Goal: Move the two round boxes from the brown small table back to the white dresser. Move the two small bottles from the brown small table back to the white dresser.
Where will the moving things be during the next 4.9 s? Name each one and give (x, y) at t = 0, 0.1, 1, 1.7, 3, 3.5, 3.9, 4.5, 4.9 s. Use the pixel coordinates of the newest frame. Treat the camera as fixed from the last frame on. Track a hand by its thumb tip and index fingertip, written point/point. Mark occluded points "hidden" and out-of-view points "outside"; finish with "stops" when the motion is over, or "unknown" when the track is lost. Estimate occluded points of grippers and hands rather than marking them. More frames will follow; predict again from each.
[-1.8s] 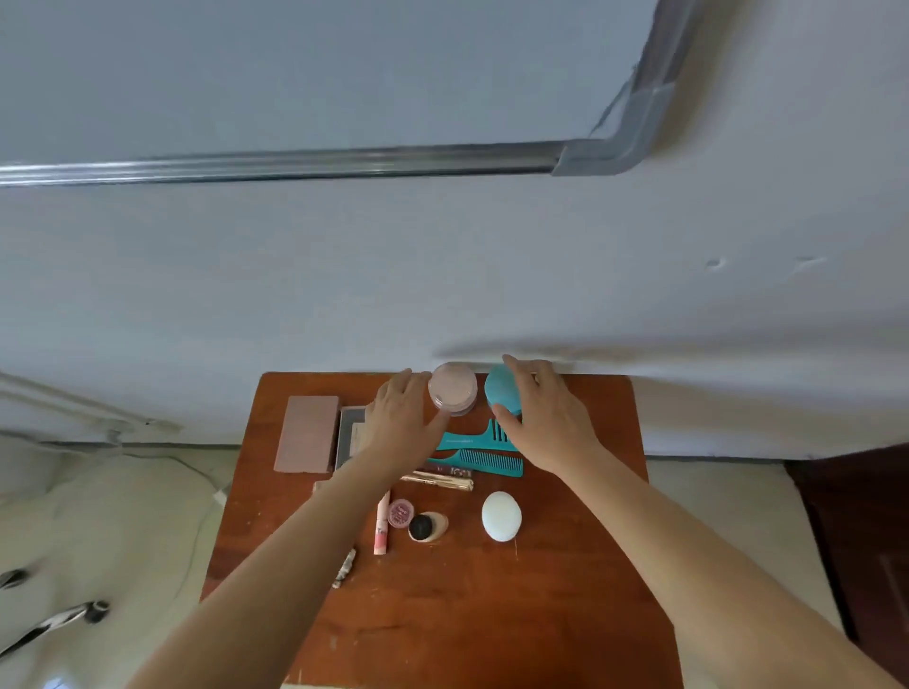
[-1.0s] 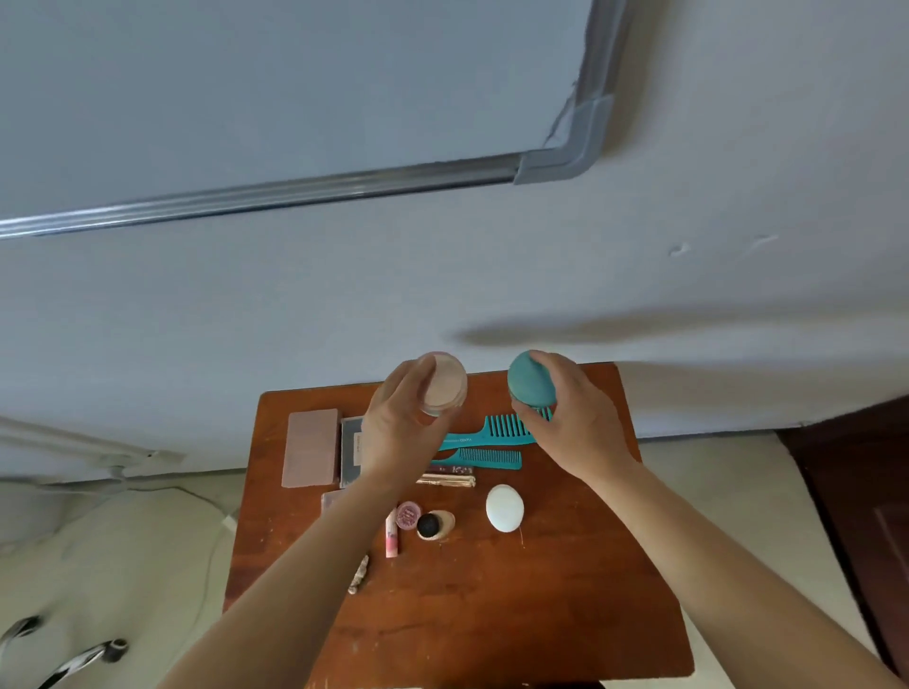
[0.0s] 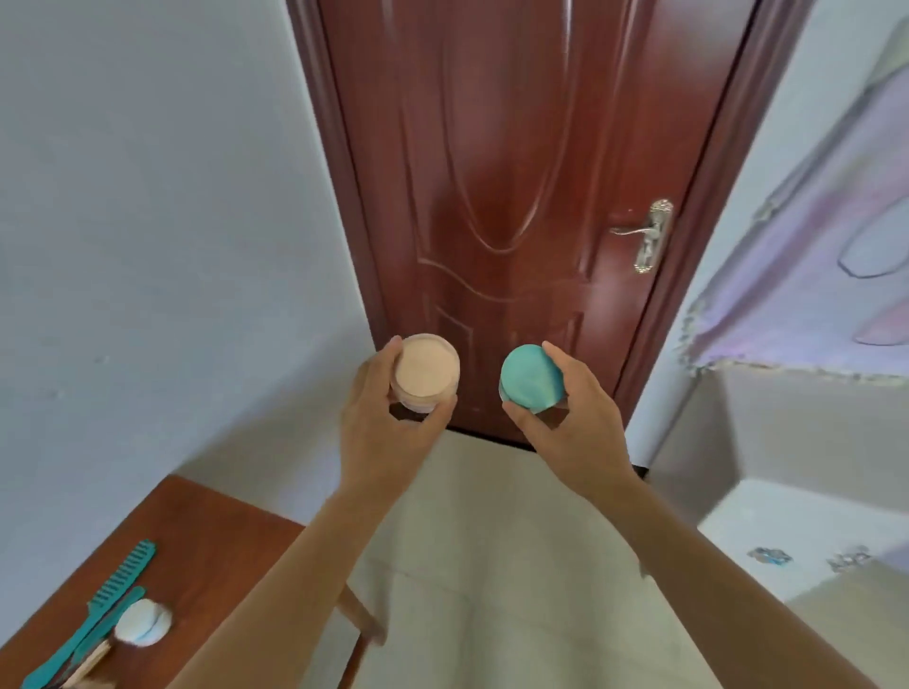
round pink box: (425, 372) (531, 367) outside outside outside stops
round teal box: (531, 378) (637, 383) outside outside outside stops
left hand: (454, 400)/(402, 341) (560, 398)/(514, 330) outside outside outside outside outside outside (231, 670)/outside
right hand: (506, 403)/(545, 343) (610, 407)/(657, 348) outside outside outside outside outside (629, 529)/(576, 444) (299, 555)/(248, 493)

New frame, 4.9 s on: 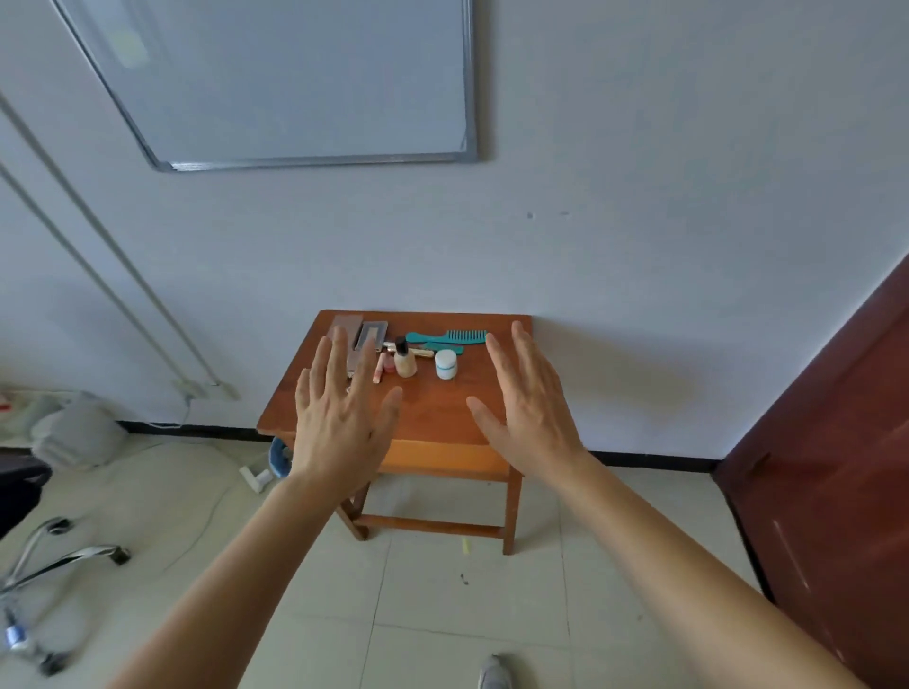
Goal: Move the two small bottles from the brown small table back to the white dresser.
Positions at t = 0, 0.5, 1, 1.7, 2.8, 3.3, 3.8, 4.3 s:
small beige bottle with black cap: (405, 359) (405, 359) (405, 359) (470, 281) hidden hidden hidden hidden
small white jar: (446, 364) (446, 364) (446, 364) (528, 328) hidden hidden hidden hidden
left hand: (394, 388)/(367, 338) (392, 325)/(371, 294) (412, 357)/(403, 334) (472, 288)/(467, 266) unknown
right hand: (475, 396)/(495, 334) (436, 338)/(448, 295) (427, 363)/(446, 331) (505, 323)/(537, 299) unknown

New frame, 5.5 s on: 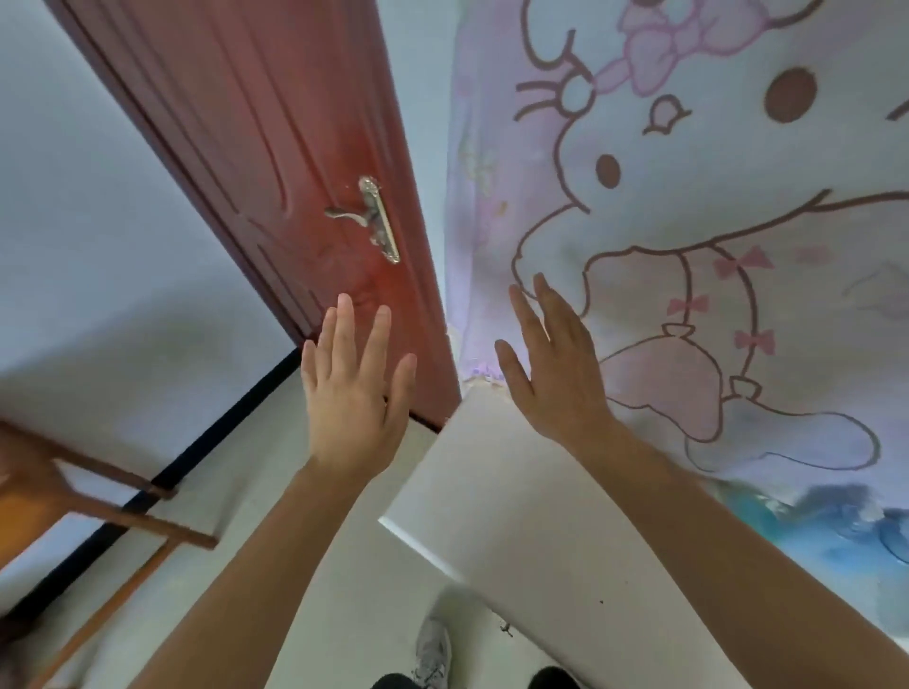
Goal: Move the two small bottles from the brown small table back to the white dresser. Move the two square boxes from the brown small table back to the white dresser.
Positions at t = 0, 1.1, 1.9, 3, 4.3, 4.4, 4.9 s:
flat pink rectangular box: outside outside outside outside outside outside (105, 503)
dark rectangular box with label: outside outside outside outside outside outside (119, 682)
left hand: (402, 359)/(381, 315) outside outside outside outside outside (89, 560)/(116, 508)
right hand: (506, 339)/(520, 287) outside outside outside outside outside outside/(160, 657)

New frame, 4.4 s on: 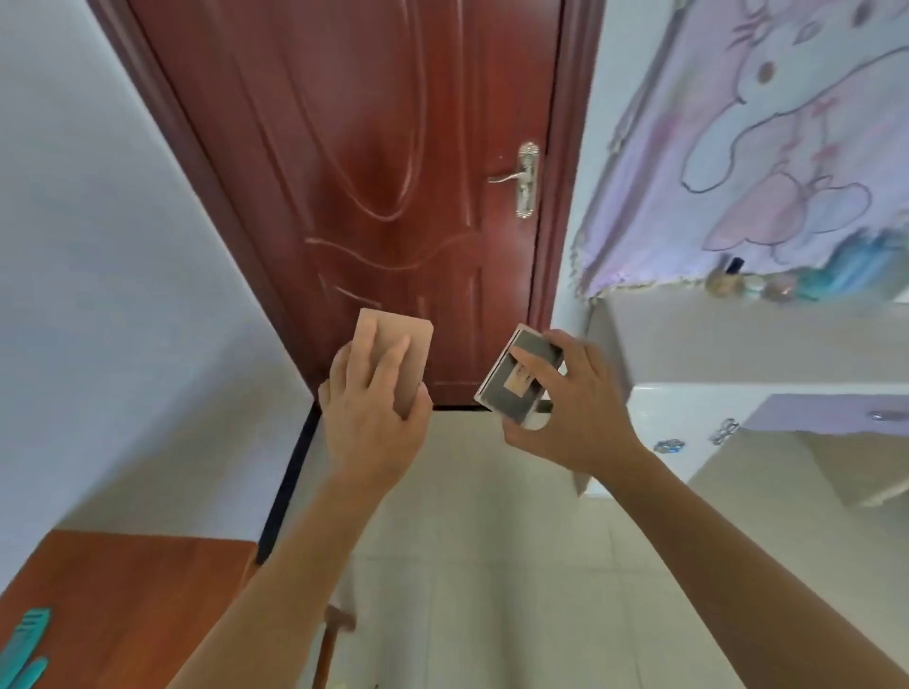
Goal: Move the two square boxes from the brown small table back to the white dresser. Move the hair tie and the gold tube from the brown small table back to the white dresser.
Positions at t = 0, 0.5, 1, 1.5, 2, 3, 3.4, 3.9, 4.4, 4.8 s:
flat pink rectangular box: (391, 357) (733, 261) outside outside outside (877, 298) (889, 294) (889, 294) hidden hidden
dark rectangular box with label: (518, 376) (854, 306) outside outside outside (904, 315) outside outside hidden hidden
left hand: (419, 391)/(402, 344) (750, 295)/(752, 255) outside outside outside/(908, 293) (852, 313)/(871, 299) (886, 261)/(890, 250) (857, 205)/(830, 180) (844, 437)/(807, 401) outside
right hand: (508, 421)/(517, 354) (825, 343)/(857, 289) outside outside outside (880, 324)/(902, 315) outside (886, 197)/(882, 166) (709, 306)/(677, 231) (482, 628)/(406, 535)

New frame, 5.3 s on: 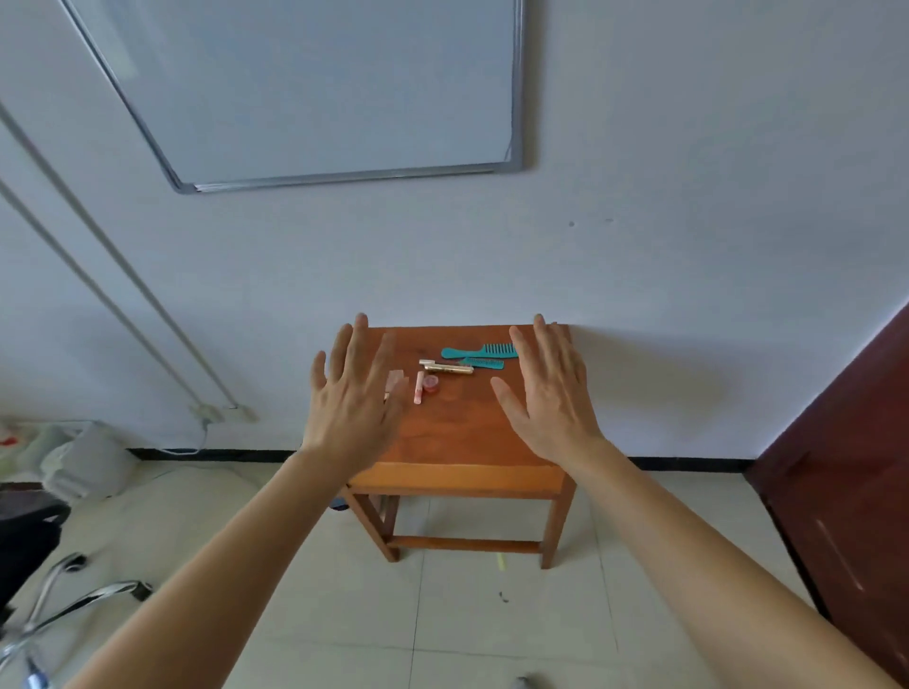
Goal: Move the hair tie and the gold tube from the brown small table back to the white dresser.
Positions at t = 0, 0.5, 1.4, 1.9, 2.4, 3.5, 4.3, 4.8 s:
cream scrunchie hair tie: (388, 403) (388, 403) (396, 403) (389, 369) (435, 266) hidden hidden hidden
gold tube: (449, 368) (449, 368) (437, 371) (455, 365) (518, 302) hidden hidden hidden
left hand: (398, 378)/(384, 334) (369, 321)/(362, 293) (407, 410)/(399, 398) (390, 371)/(390, 365) (432, 273)/(438, 265) unknown
right hand: (499, 376)/(518, 327) (441, 314)/(447, 283) (453, 378)/(449, 364) (460, 369)/(464, 362) (515, 310)/(523, 306) unknown

